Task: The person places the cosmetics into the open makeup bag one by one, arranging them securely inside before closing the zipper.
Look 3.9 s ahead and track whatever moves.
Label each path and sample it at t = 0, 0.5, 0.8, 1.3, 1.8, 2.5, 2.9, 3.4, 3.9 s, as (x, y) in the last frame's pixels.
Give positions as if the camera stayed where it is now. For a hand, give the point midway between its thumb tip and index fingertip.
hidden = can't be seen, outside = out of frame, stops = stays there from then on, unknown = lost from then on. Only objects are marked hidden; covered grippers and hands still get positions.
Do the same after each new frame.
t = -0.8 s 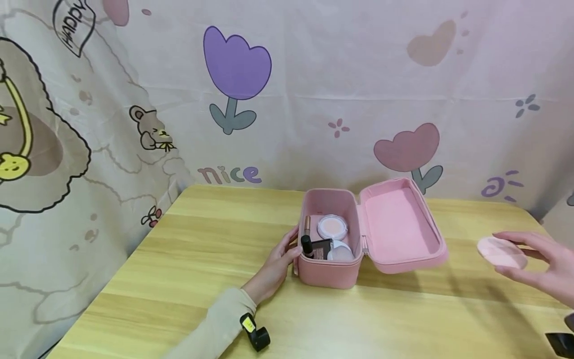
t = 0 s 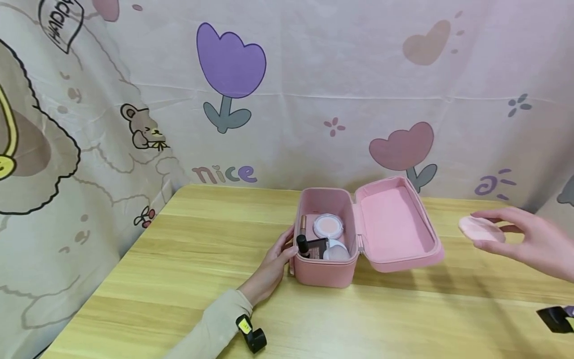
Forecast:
round pink powder puff: (482, 230) (465, 217) (457, 211) (429, 200) (409, 192) (392, 177) (380, 167) (361, 167) (350, 175)
right hand: (473, 232) (458, 220) (449, 214) (422, 204) (399, 195) (383, 179) (371, 170) (352, 169) (341, 176)

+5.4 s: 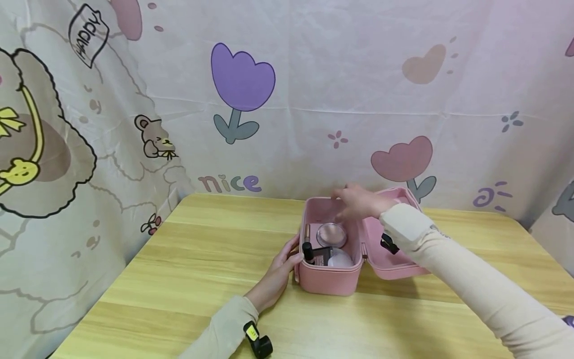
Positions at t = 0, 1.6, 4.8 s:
right hand: (330, 210) (445, 224) unknown

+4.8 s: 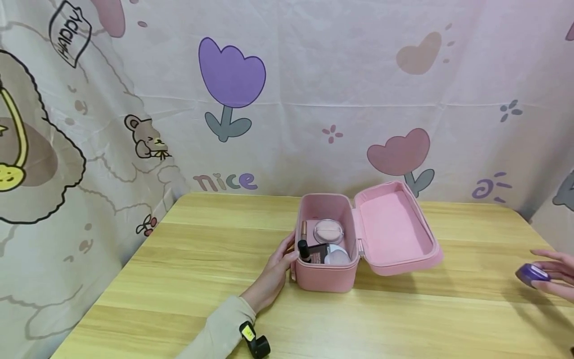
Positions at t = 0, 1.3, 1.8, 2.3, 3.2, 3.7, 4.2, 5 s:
small purple jar: hidden (466, 266) (431, 254) (396, 232) (377, 211) (363, 197) (345, 190) (334, 198)

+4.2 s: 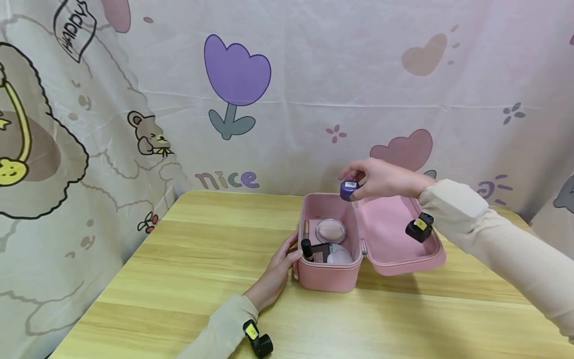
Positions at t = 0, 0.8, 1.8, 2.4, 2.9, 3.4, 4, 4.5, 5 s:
small purple jar: (350, 189) (337, 198) (339, 213) stops
right hand: (342, 190) (330, 197) (333, 199) (337, 194) (352, 172) (392, 201) unknown

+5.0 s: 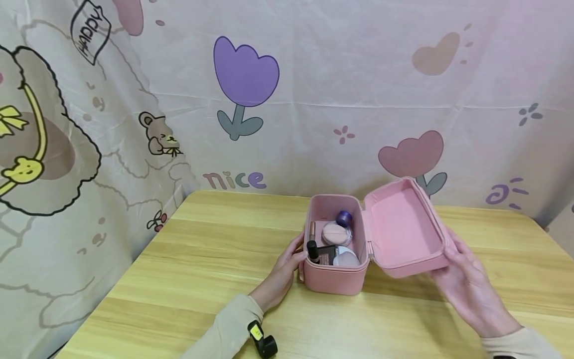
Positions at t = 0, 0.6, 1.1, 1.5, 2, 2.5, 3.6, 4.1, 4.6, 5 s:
pink zippered makeup case: (335, 251) (336, 250) (336, 247) (336, 242) (336, 241) (335, 240) (345, 236) stops
left hand: (302, 244) (302, 244) (302, 243) (302, 242) (299, 241) (299, 231) (309, 208) (326, 241) stops
right hand: (438, 238) (409, 217) (352, 218) (320, 234) (312, 241) (319, 227) (356, 240) (343, 272) (347, 277) (342, 282)

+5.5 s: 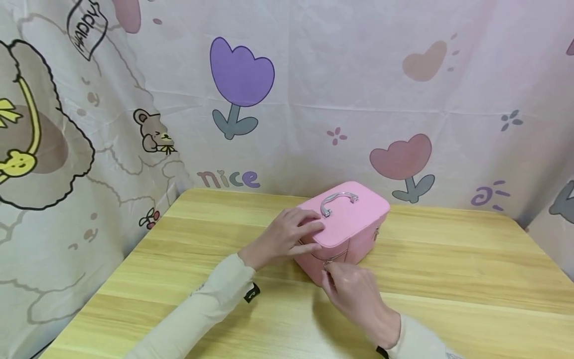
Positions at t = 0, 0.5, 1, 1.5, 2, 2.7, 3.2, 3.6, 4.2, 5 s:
left hand: (318, 239) (318, 243) (317, 242) (304, 229) (306, 230) (314, 241) (320, 245) (309, 234) (310, 241) (320, 253)
right hand: (322, 274) (315, 277) (317, 278) (327, 288) (319, 280) (330, 283) (333, 284) (352, 291) (367, 292) (371, 293)

